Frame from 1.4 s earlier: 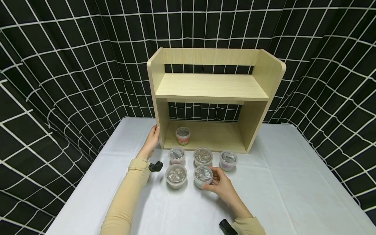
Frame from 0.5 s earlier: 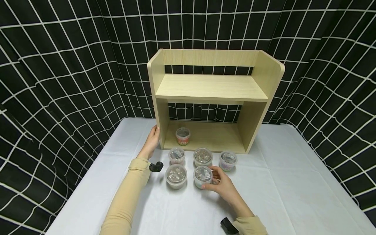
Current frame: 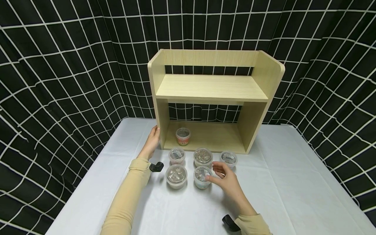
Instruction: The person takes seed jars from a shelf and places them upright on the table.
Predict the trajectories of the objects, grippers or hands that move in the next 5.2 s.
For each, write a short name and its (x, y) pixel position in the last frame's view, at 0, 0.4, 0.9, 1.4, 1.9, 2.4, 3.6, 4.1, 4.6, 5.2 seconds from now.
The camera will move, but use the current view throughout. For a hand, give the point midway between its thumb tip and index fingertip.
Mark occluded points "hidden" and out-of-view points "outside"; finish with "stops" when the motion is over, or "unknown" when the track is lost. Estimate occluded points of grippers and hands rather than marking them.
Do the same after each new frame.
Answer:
right hand: (213, 170) (217, 161) (223, 149) (213, 141) (202, 134) (196, 131) (191, 133) (189, 135) stops

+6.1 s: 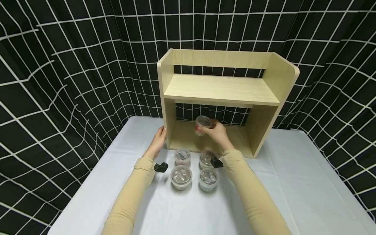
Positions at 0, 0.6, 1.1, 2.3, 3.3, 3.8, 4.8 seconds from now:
clear seed jar with red label: (203, 125) (211, 129) (218, 136) (229, 163) (234, 180) stops
right hand: (208, 124) (217, 128) (224, 137) (236, 163) (242, 179) (241, 180) (241, 182)

